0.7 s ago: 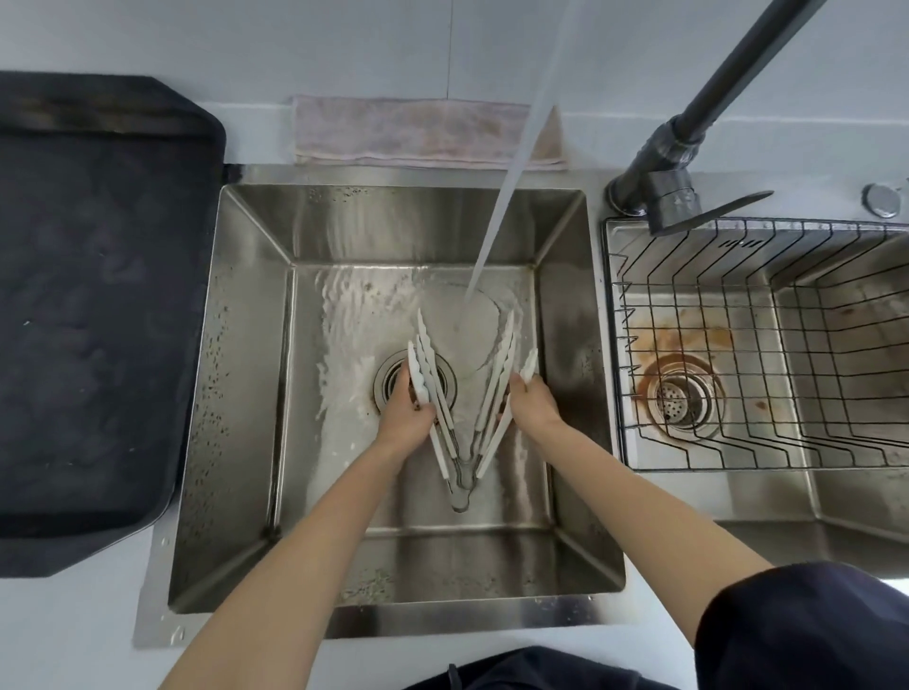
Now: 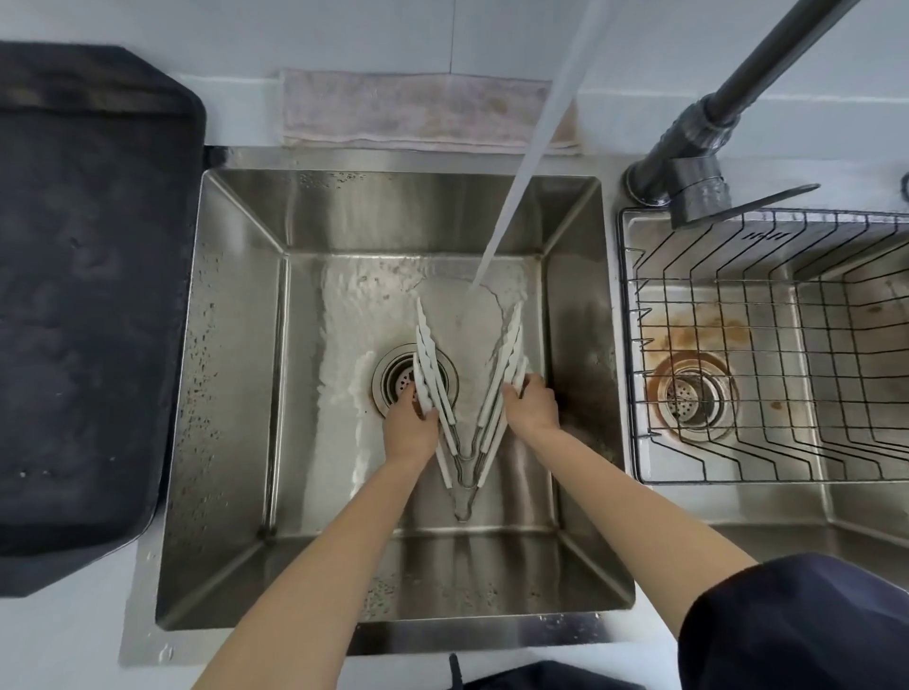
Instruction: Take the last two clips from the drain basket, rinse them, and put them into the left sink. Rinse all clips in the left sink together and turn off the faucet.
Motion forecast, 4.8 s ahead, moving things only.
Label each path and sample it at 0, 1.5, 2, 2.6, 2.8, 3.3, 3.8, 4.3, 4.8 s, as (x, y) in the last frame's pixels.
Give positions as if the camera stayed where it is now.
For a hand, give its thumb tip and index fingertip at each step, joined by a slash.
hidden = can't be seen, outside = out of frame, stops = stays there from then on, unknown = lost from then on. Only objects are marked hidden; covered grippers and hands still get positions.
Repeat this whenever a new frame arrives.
bunch of white tongs: (466, 398) (461, 323) (458, 317) (473, 347) (493, 349) (546, 329) (544, 344) (508, 334) (476, 320)
left hand: (431, 404)/(421, 377) (438, 279)/(435, 289) (428, 290)/(438, 292) (453, 324)/(455, 310) (470, 306)/(465, 288) (579, 185)/(560, 203) (543, 157)/(523, 237) (480, 278)/(479, 290) (446, 269)/(443, 281)
right hand: (506, 380)/(522, 382) (485, 312)/(511, 283) (465, 222)/(475, 201) (487, 264)/(501, 274) (547, 253)/(545, 278) (602, 276)/(616, 298) (603, 281)/(613, 287) (560, 223)/(566, 242) (739, 243)/(755, 227)

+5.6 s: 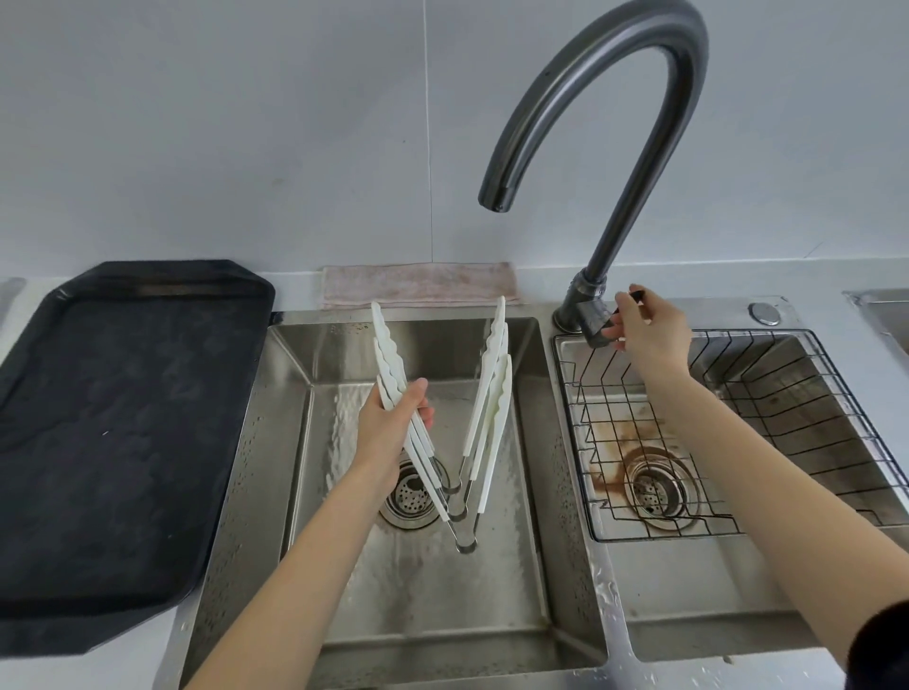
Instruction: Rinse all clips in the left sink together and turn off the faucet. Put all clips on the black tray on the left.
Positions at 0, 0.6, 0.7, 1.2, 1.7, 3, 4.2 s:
bunch of white tongs: (447, 413) (444, 440) (448, 455) (461, 475) (431, 483) (187, 377) (176, 372)
left hand: (424, 383)/(419, 391) (426, 418)/(412, 413) (431, 436)/(418, 430) (444, 467)/(424, 436) (403, 446)/(407, 447) (151, 356)/(163, 350) (154, 371)/(140, 338)
right hand: (624, 291)/(624, 288) (467, 418)/(478, 404) (473, 435)/(483, 424) (489, 452)/(497, 443) (456, 441)/(454, 459) (208, 354)/(236, 356) (187, 375)/(211, 318)

